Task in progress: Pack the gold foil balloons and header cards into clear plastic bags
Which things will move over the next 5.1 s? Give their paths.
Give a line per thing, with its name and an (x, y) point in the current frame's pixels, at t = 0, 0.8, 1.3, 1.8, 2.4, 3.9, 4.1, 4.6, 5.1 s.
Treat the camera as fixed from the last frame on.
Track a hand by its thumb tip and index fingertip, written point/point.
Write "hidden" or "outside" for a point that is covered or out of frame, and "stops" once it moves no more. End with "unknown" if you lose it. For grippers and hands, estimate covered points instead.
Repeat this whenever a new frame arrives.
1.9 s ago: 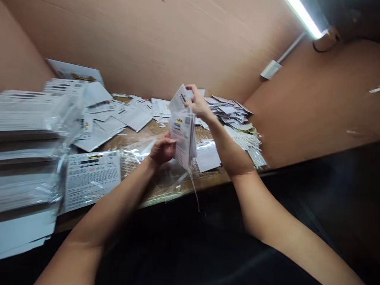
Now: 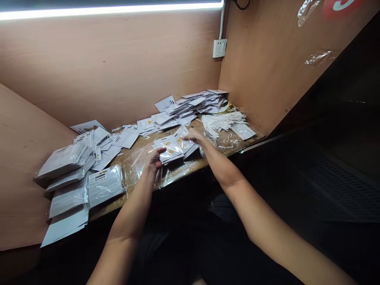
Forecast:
stack of white header cards: (170, 149) (198, 142) (198, 135) (201, 146) (210, 184) (211, 178) (215, 194) (209, 193) (205, 189)
clear plastic bag: hidden hidden hidden hidden (153, 163) (177, 169) stops
left hand: (168, 149)/(169, 145) (198, 151)/(191, 138) (200, 139)/(193, 135) (200, 150)/(195, 143) (166, 176)/(161, 169) (189, 186)/(186, 186) (187, 180)/(186, 183) (189, 179)/(192, 183) (188, 177)/(190, 179)
right hand: (183, 140)/(187, 137) (198, 150)/(199, 137) (202, 143)/(202, 139) unknown

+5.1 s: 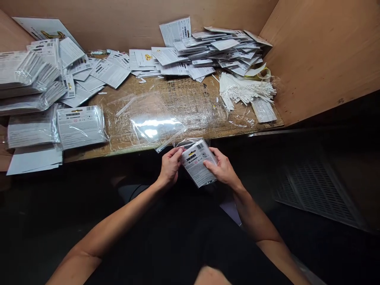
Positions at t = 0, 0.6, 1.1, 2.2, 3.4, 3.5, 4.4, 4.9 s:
stack of white header cards: (199, 163) (186, 137) (180, 126) (181, 124) (201, 117) (202, 113) (207, 107) (205, 105)
clear plastic bag: (175, 136) (179, 117) (174, 109) (178, 111) (201, 117) (202, 114) (207, 112) (204, 108)
left hand: (185, 147)/(186, 148) (164, 110)/(170, 111) (143, 96)/(154, 97) (154, 110)/(163, 112) (189, 125)/(188, 121) (193, 121)/(190, 115) (209, 111)/(209, 98) (208, 113)/(210, 100)
right hand: (204, 162)/(204, 151) (189, 135)/(192, 121) (184, 126)/(191, 111) (190, 124)/(201, 114) (207, 125)/(209, 125) unknown

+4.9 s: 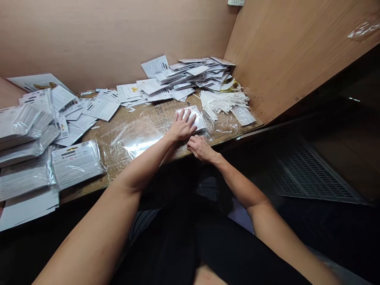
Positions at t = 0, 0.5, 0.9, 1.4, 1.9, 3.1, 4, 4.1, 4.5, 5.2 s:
stack of white header cards: (191, 121) (193, 133) (191, 130) (190, 134) (196, 129) (27, 98) stops
clear plastic bag: (191, 124) (194, 139) (191, 136) (190, 134) (196, 129) (27, 98) stops
stack of white header cards: hidden hidden hidden hidden hidden (35, 99) (31, 96) (34, 98) (63, 87) (120, 95)
left hand: (195, 127)/(195, 115) (188, 148)/(195, 134) (187, 159)/(195, 151) (186, 133)/(183, 141) (182, 130)/(179, 136) (111, 97)/(123, 108) (89, 106)/(97, 122) (90, 106)/(99, 122) (98, 109)/(105, 114) (129, 107)/(128, 106)
right hand: (188, 146)/(188, 148) (236, 168)/(235, 171) (207, 155)/(202, 151) (206, 134)/(204, 140) (200, 125)/(196, 129) (144, 130)/(147, 126) (70, 110)/(52, 106) (68, 107)/(56, 108) (104, 92)/(97, 93) (143, 90)/(149, 87)

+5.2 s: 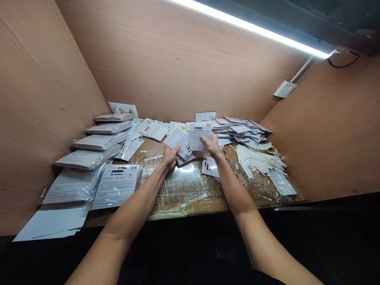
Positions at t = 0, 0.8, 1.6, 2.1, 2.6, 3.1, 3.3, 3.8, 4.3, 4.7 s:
stack of white header cards: (189, 140) (183, 140) (187, 136) (205, 140) (224, 168) (223, 176) (222, 178) (210, 183) stops
small bunch of header cards: hidden hidden hidden hidden hidden hidden hidden (154, 129) (149, 131) (187, 135)
left hand: (183, 145)/(181, 143) (168, 138)/(173, 136) (177, 141)/(177, 139) (194, 154)/(191, 145) (204, 180)/(202, 182) (205, 190)/(208, 185) (202, 164)/(202, 163) (176, 147)/(173, 151) (177, 148)/(174, 150) (165, 136)/(173, 141)
right hand: (200, 136)/(202, 133) (191, 143)/(191, 144) (200, 139)/(201, 138) (218, 138)/(216, 136) (222, 160)/(221, 156) (230, 172)/(228, 165) (225, 171)/(226, 167) (151, 132)/(153, 123) (139, 128)/(143, 123) (187, 126)/(189, 126)

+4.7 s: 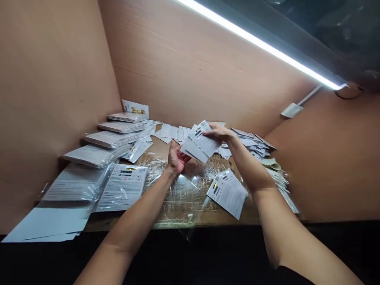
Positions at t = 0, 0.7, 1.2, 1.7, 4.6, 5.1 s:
stack of white header cards: (227, 193) (227, 193) (227, 193) (227, 193) (245, 190) (259, 206)
small bunch of header cards: (201, 142) (197, 157) (193, 158) (193, 154) hidden hidden
left hand: (180, 141)/(185, 147) (195, 151)/(192, 150) (188, 155)/(186, 152) (191, 146)/(189, 145) unknown
right hand: (202, 134)/(203, 134) (201, 142)/(201, 141) (163, 142)/(163, 136) (212, 131)/(208, 129) (242, 205)/(242, 187) (256, 215)/(249, 198)

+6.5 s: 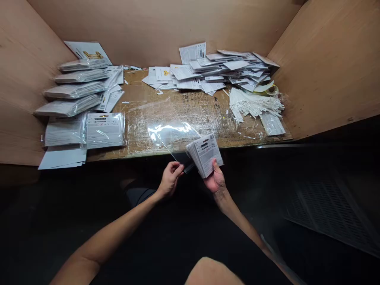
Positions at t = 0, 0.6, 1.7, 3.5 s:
stack of white header cards: (204, 155) (202, 181) (206, 164) (213, 121)
clear plastic bag: (173, 139) (174, 139) (181, 135) (193, 79)
left hand: (181, 163)/(180, 163) (177, 160)/(174, 159) (183, 153)/(188, 157) (193, 107)/(200, 111)
right hand: (211, 158)/(207, 155) (210, 174)/(205, 170) (215, 165)/(213, 162) (218, 128)/(219, 125)

